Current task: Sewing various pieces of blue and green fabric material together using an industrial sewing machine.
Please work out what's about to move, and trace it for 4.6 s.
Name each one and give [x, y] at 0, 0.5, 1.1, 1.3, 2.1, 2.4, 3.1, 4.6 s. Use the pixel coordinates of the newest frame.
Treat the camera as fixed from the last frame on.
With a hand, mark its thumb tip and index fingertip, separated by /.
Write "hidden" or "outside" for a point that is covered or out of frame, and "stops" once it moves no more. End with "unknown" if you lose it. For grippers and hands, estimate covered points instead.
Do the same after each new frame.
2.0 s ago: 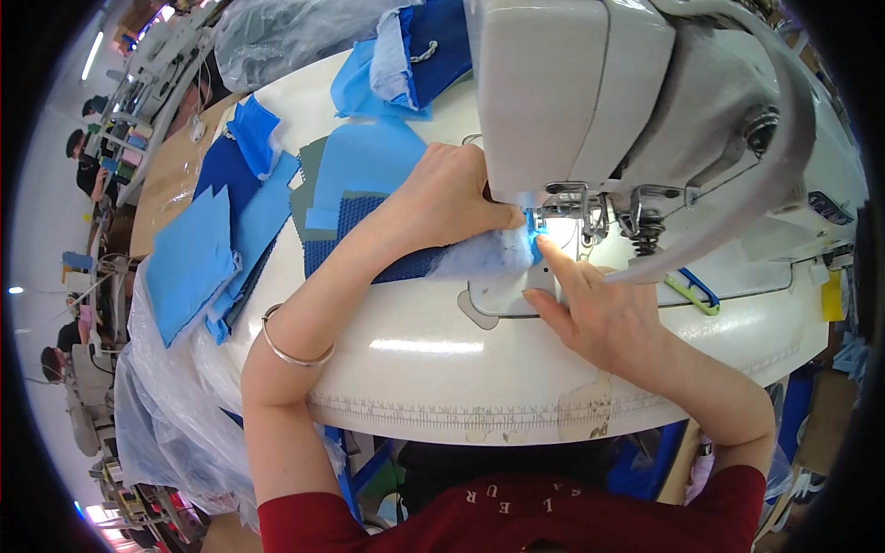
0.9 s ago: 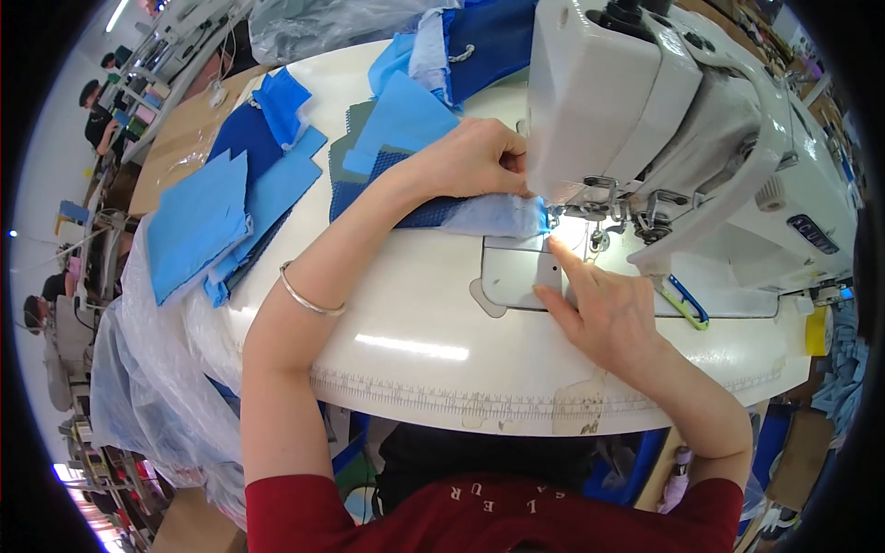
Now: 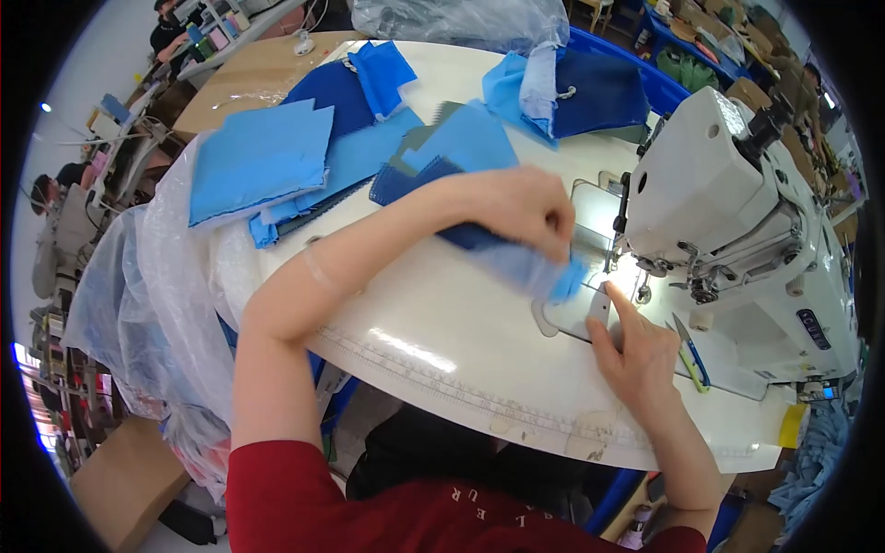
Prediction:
layered blue, green and mesh fabric piece: [463, 173] [448, 253] [441, 245] [450, 239] [424, 322] [420, 316] [438, 272] [434, 280]
left hand: [562, 256]/[559, 240] [363, 182]/[369, 172] [361, 253]/[384, 207] [366, 251]/[386, 225] [498, 339]/[529, 317] [560, 313]/[571, 295] [589, 277]/[586, 267] [578, 267]/[571, 258]
right hand: [592, 323]/[609, 284] [603, 317]/[615, 285] [445, 338]/[453, 294] [445, 316]/[449, 287] [514, 325]/[496, 301] [519, 341]/[511, 325] [583, 330]/[588, 309] [582, 331]/[597, 305]

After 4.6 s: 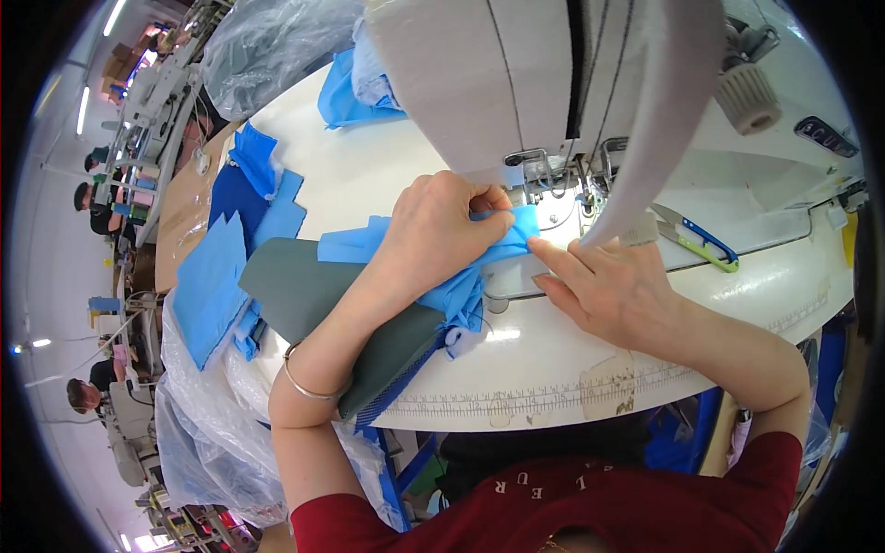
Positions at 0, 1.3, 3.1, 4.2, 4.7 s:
layered blue, green and mesh fabric piece: [380, 311] [388, 299] [375, 274] [333, 337] [333, 337]
left hand: [502, 217]/[493, 210] [508, 198]/[499, 191] [506, 171]/[499, 154] [279, 256]/[281, 229] [322, 265]/[338, 237]
right hand: [544, 280]/[542, 246] [554, 270]/[540, 229] [560, 262]/[547, 221] [561, 247]/[553, 215] [562, 246]/[553, 215]

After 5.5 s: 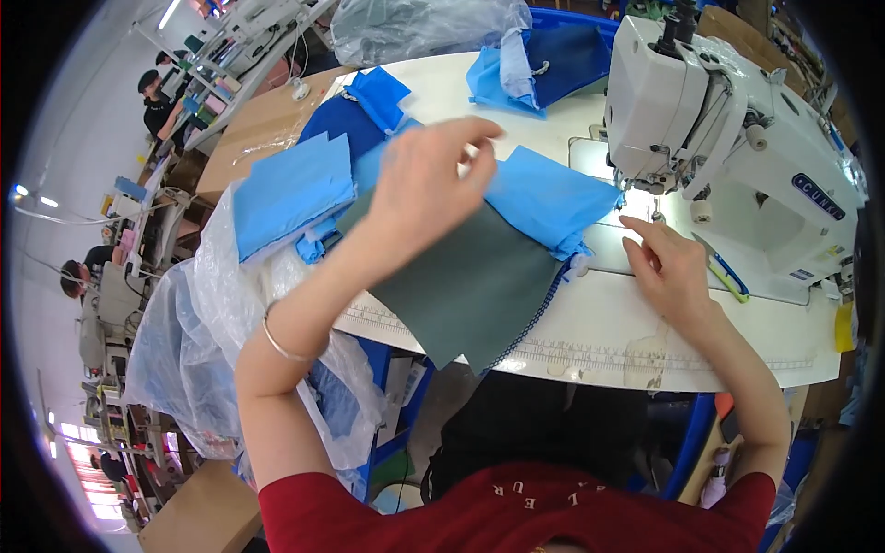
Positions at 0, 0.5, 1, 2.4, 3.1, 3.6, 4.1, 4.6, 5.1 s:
layered blue, green and mesh fabric piece: [484, 256] [491, 249] [493, 298] [526, 310] [513, 267] [497, 275] [488, 274] [481, 270] [484, 262]
left hand: [491, 160]/[493, 144] [502, 172]/[488, 166] [553, 250]/[564, 215] [559, 233]/[562, 212] [579, 202]/[572, 191] [572, 231]/[563, 211] [584, 218]/[572, 207] [583, 218]/[575, 211] [588, 220]/[585, 216]
right hand: [629, 250]/[624, 223] [590, 252]/[574, 213] [540, 272]/[525, 233] [582, 244]/[579, 228] [591, 283]/[589, 257] [599, 289]/[602, 257] [595, 289]/[604, 251] [598, 290]/[603, 245] [602, 281]/[615, 244]

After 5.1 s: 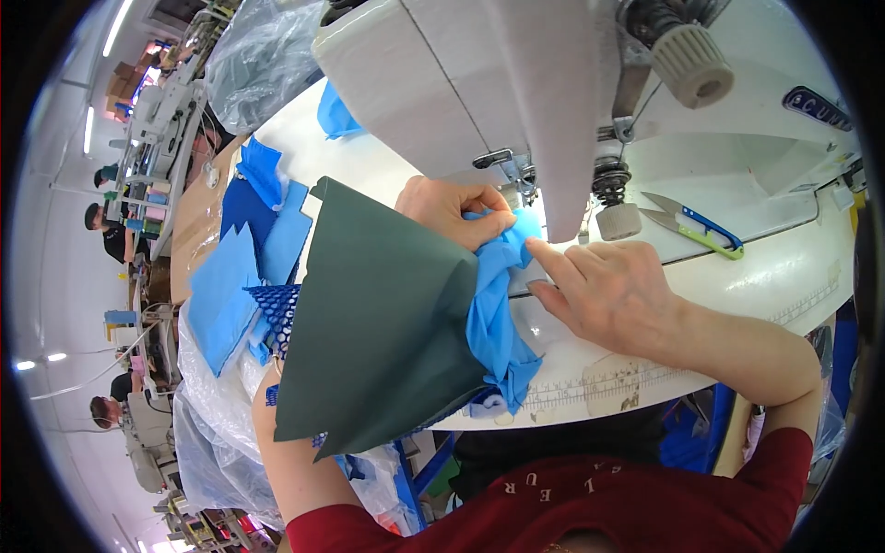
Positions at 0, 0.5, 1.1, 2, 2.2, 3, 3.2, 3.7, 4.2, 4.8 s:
layered blue, green and mesh fabric piece: [398, 318] [410, 297] [407, 288] [407, 250] [399, 241] [446, 244] [412, 264] [355, 290] [357, 265] [365, 284]
left hand: [503, 219]/[500, 213] [513, 203]/[503, 190] [513, 195]/[499, 163] [506, 254]/[508, 230] [554, 98]/[552, 90] [396, 152]/[391, 146] [319, 221]/[306, 198] [410, 392]/[447, 383] [424, 353]/[442, 327] [415, 369]/[432, 347]
right hand: [537, 293]/[539, 245] [540, 276]/[542, 230] [543, 277]/[536, 222] [557, 279]/[538, 224] [548, 279]/[546, 244] [559, 264]/[544, 217] [553, 258]/[543, 215] [552, 245]/[546, 211] [542, 281]/[528, 250] [535, 292]/[505, 239]

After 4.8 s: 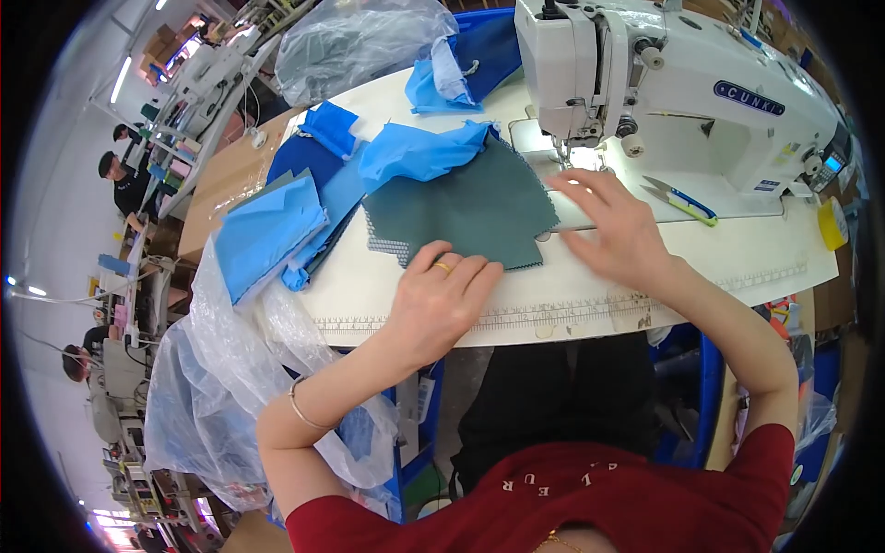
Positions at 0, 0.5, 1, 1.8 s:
layered blue, green and mesh fabric piece: [456, 194] [441, 228] [505, 244] [516, 189]
left hand: [468, 287]/[489, 264] [444, 279]/[460, 227] [496, 193]/[510, 171] [522, 216]/[531, 198]
right hand: [570, 233]/[555, 187] [525, 236]/[524, 218] [517, 219]/[508, 240] [532, 228]/[505, 240]

